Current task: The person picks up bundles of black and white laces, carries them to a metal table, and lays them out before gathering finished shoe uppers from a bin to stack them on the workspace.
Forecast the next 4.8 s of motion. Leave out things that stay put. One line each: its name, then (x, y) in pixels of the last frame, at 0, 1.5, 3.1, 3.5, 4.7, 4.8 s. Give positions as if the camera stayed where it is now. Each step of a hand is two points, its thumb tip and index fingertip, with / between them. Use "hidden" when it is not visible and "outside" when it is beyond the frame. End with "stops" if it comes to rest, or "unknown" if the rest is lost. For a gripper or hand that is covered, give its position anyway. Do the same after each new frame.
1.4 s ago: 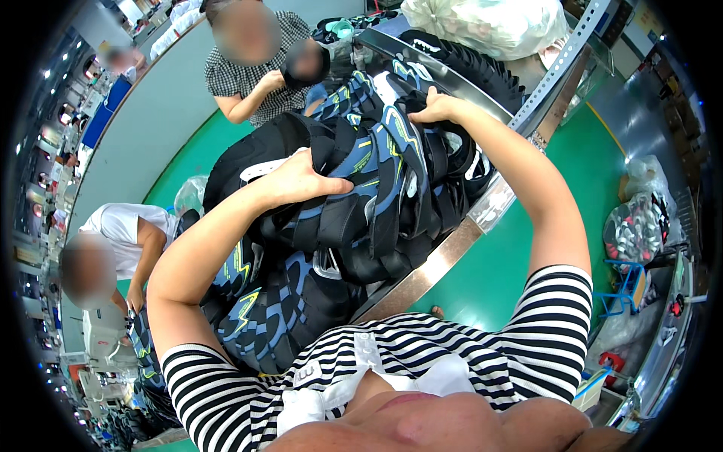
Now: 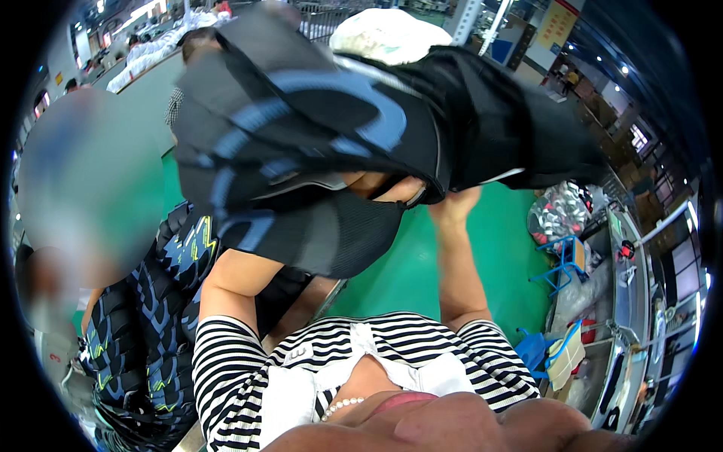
stack of black and blue shoe uppers: (361, 141) (625, 386) (620, 411) (624, 404) (635, 393) (635, 393)
left hand: (382, 193)/(398, 149) (603, 389)/(608, 384) (608, 410)/(608, 409) (606, 405)/(605, 406) (612, 358)/(613, 354) (606, 355)/(607, 350)
right hand: (474, 169)/(468, 138) (598, 403)/(602, 401) (603, 425)/(603, 422) (609, 416)/(610, 415) (615, 364)/(617, 358) (609, 359)/(610, 351)

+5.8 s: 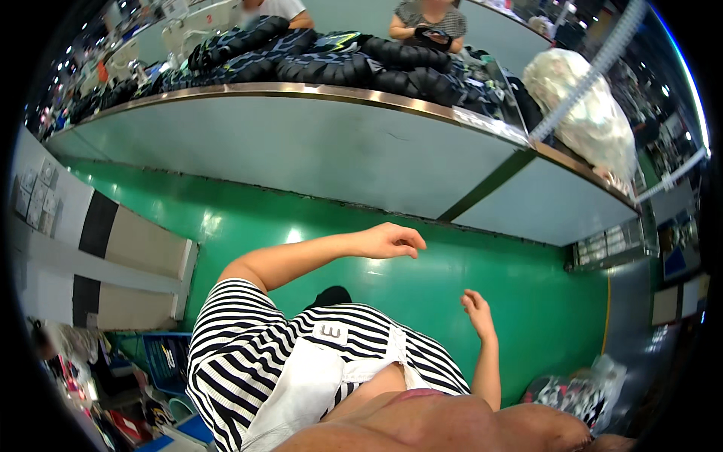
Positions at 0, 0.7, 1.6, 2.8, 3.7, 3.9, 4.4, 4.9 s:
stack of black and blue shoe uppers: hidden (347, 35) (347, 35) (350, 51) (350, 35) (353, 27) outside outside
left hand: (415, 253)/(422, 248) (353, 43)/(360, 43) (356, 49)/(351, 46) (349, 45)/(336, 55) (352, 38)/(347, 38) (353, 34)/(349, 30) (355, 1)/outside outside
right hand: (462, 299)/(462, 293) (449, 102)/(444, 98) (382, 38)/(388, 45) (357, 53)/(382, 57) (366, 42)/(382, 40) (368, 35)/(383, 27) outside outside

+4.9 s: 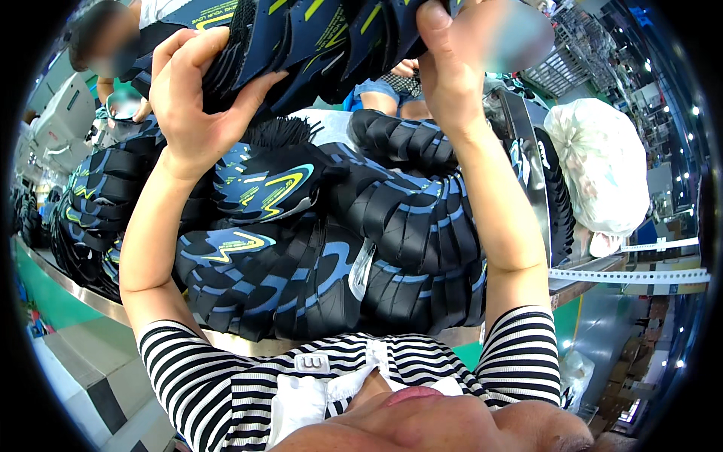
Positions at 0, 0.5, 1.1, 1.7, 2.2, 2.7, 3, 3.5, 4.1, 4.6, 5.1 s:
stack of black and blue shoe uppers: (322, 47) (425, 63) (515, 171) (527, 259) (497, 279) (507, 289) (507, 307) (502, 303) (496, 302) (418, 314) (422, 373)
stack of black and blue shoe uppers: (269, 183) (269, 183) (269, 183) (269, 183) (269, 183) (263, 183) (265, 181) (254, 177) (274, 229) (450, 436) outside
left hand: (266, 68)/(233, 29) (350, 169)/(321, 116) (544, 307)/(553, 295) (329, 209)/(325, 129) (277, 202)/(286, 129) (272, 199)/(258, 150) (268, 197)/(258, 151) (250, 192)/(238, 120) (266, 218)/(226, 89) (334, 342)/outside outside
right hand: (429, 27)/outside (578, 127)/(553, 71) (532, 243)/(512, 197) (549, 278)/(534, 240) (526, 290)/(509, 262) (515, 305)/(498, 280) (518, 319)/(502, 294) (515, 330)/(500, 305) (513, 332)/(497, 307) (525, 323)/(512, 293) (520, 369)/(518, 337)

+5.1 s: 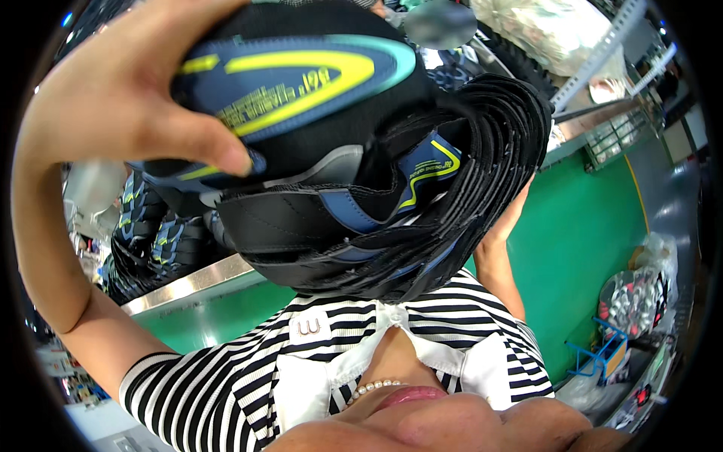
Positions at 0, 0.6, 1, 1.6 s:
stack of black and blue shoe uppers: (401, 209) (484, 287) (536, 339) (514, 361)
stack of black and blue shoe uppers: (288, 96) (525, 283) (563, 340) (508, 315)
left hand: (190, 169)/(227, 2) (436, 242)/(507, 185) (516, 306)/(576, 288) (509, 303)/(491, 284)
right hand: (531, 178)/(504, 149) (567, 306)/(562, 264) (555, 378)/(565, 356) (504, 388)/(526, 406)

